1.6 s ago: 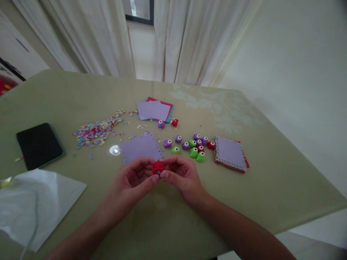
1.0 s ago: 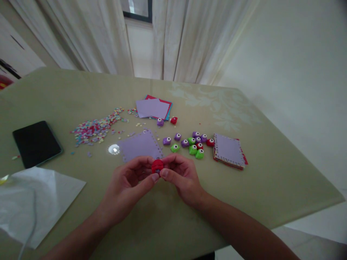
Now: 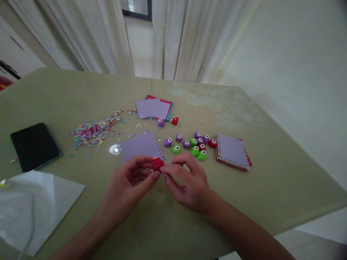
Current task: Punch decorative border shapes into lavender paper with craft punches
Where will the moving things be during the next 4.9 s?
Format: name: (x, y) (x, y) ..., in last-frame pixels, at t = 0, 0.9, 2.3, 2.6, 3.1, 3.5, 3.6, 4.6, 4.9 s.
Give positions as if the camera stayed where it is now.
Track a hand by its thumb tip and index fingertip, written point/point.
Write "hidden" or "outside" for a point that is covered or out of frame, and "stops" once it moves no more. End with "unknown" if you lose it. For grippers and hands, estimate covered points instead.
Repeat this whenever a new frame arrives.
red craft punch: (158, 165) (159, 166) (177, 154) (169, 159) (164, 166) (163, 169) (163, 168) (164, 168) (165, 170)
lavender paper with punched border: (141, 148) (141, 148) (143, 156) (143, 156) (140, 155) stops
left hand: (160, 171)/(156, 162) (161, 173)/(155, 164) (156, 167)/(155, 167) (152, 165)/(153, 164) (159, 174)/(158, 159) (156, 177)/(162, 171) (156, 177)/(163, 171) (155, 175)/(161, 173) (158, 176)/(161, 177)
right hand: (167, 173)/(161, 171) (166, 174)/(162, 174) (170, 162)/(169, 156) (166, 162)/(166, 160) (167, 172)/(169, 159) (165, 177)/(165, 164) (164, 176)/(165, 163) (161, 177)/(162, 166) (162, 180)/(163, 168)

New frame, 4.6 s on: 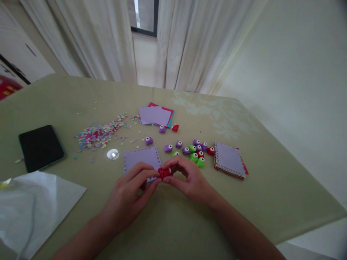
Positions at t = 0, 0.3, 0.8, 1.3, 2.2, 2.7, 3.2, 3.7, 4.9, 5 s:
red craft punch: (165, 173) (165, 175) (165, 174) (162, 175) (162, 171) (161, 172) (161, 173) (160, 171) (157, 173) (157, 172)
left hand: (156, 179)/(161, 178) (159, 180)/(162, 181) (158, 180)/(157, 175) (159, 181)/(158, 174) (160, 175)/(159, 166) (161, 175)/(160, 170) (161, 176)/(162, 172) (160, 177)/(159, 167) stops
right hand: (162, 181)/(163, 171) (163, 184)/(164, 172) (169, 181)/(167, 167) (167, 181)/(161, 168) (163, 182)/(162, 162) (161, 183)/(164, 170) (161, 182)/(165, 171) (161, 181)/(162, 168) stops

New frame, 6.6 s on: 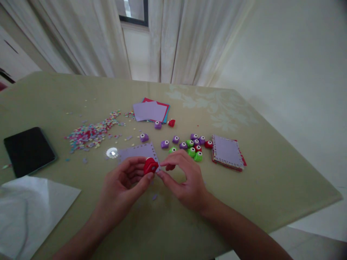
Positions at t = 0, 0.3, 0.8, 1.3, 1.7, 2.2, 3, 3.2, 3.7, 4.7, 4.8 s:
red craft punch: (151, 166) (152, 166) (153, 167) (154, 167) (153, 167) (154, 171) (154, 175) (155, 176) stops
left hand: (155, 173)/(149, 162) (155, 173)/(150, 162) (156, 173)/(151, 162) (156, 175)/(151, 163) (157, 172)/(153, 162) (157, 174)/(156, 166) (159, 180)/(156, 169) (160, 180)/(157, 171) (161, 185)/(158, 174) (157, 189)/(158, 174) (157, 187)/(157, 172)
right hand: (160, 173)/(159, 166) (161, 174)/(157, 171) (161, 174)/(156, 171) (160, 174)/(157, 175) (162, 175)/(161, 177) (155, 176)/(154, 166) (156, 183)/(160, 168) (156, 184)/(161, 170) (156, 189)/(162, 174) (161, 189)/(160, 174) (161, 187)/(160, 172)

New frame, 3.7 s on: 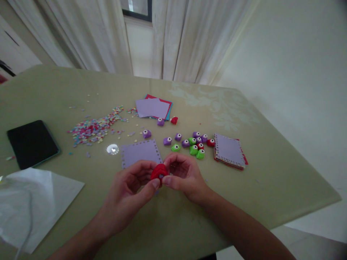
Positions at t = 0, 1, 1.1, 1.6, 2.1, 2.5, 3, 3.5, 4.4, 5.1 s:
red craft punch: (160, 173) (161, 175) (160, 173) (160, 175) (160, 175) (157, 163) (158, 164) (158, 170) (157, 170) (152, 163)
left hand: (165, 180)/(162, 169) (161, 184)/(162, 169) (161, 181)/(161, 168) (163, 180)/(162, 172) (163, 182)/(161, 172) (158, 172)/(155, 159) (159, 171)/(156, 158) (157, 180)/(157, 162) (159, 177)/(160, 160) (156, 168)/(155, 156)
right hand: (160, 183)/(166, 169) (165, 184)/(164, 169) (165, 182)/(164, 167) (162, 186)/(166, 171) (161, 187)/(165, 172) (161, 172)/(161, 159) (162, 172)/(160, 160) (164, 179)/(161, 163) (161, 175)/(160, 167) (165, 159)/(164, 153)

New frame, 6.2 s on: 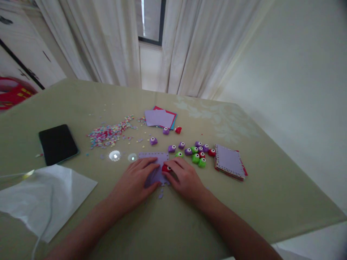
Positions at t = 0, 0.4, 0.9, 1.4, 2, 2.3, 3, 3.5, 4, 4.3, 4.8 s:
red craft punch: (167, 168) (165, 170) (186, 156) (248, 165) (234, 167) (232, 171) (196, 169) (169, 172) stops
left hand: (155, 179)/(159, 165) (155, 179)/(159, 165) (158, 180)/(160, 166) (158, 179)/(159, 166) (157, 178)/(158, 166) (158, 179)/(158, 166) (158, 178)/(159, 166) (160, 176)/(163, 177) (159, 179)/(167, 179) (159, 181)/(169, 179) (159, 181)/(166, 182)
right hand: (163, 171)/(161, 166) (162, 173)/(160, 169) (188, 152)/(187, 149) (234, 155)/(232, 157) (231, 159)/(232, 164) (234, 157)/(229, 167) (192, 162)/(193, 166) (175, 163)/(167, 164) (173, 166)/(166, 165) stops

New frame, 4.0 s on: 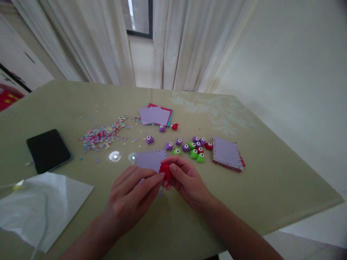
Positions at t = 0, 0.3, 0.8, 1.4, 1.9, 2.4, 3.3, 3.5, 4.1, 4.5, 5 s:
red craft punch: (166, 171) (167, 172) (168, 173) (168, 169) (169, 173) (189, 133) (183, 116) stops
lavender paper with punched border: (151, 163) (151, 163) (151, 163) (151, 163) (151, 163) (151, 163) (151, 163) (151, 163) (151, 163) (151, 163) (167, 189)
red craft punch: (175, 126) (175, 126) (175, 126) (175, 126) (175, 126) (175, 126) (181, 127) (185, 127) (187, 133) (183, 132) (181, 135)
purple craft punch: (162, 129) (162, 129) (162, 129) (162, 129) (162, 129) (162, 129) (162, 129) (162, 129) (168, 132) (171, 137) (171, 137)
purple craft punch: (150, 140) (150, 140) (150, 140) (150, 140) (150, 140) (150, 140) (150, 140) (150, 140) (168, 146) (162, 143) (162, 143)
left hand: (156, 179)/(165, 178) (157, 180)/(166, 178) (157, 181)/(163, 182) (156, 181)/(166, 178) (160, 179)/(163, 178) (159, 173)/(163, 161) (149, 160)/(151, 152) (152, 153)/(152, 144) (180, 136)/(174, 127) (165, 140)/(162, 131) (166, 196)/(166, 159)
right hand: (170, 165)/(163, 164) (170, 166)/(164, 165) (172, 166)/(165, 166) (171, 164)/(167, 168) (173, 163)/(168, 166) (184, 136)/(188, 132) (177, 129)/(176, 128) (182, 130)/(180, 129) (199, 131)/(196, 134) (184, 135)/(183, 131) (175, 131)/(173, 129)

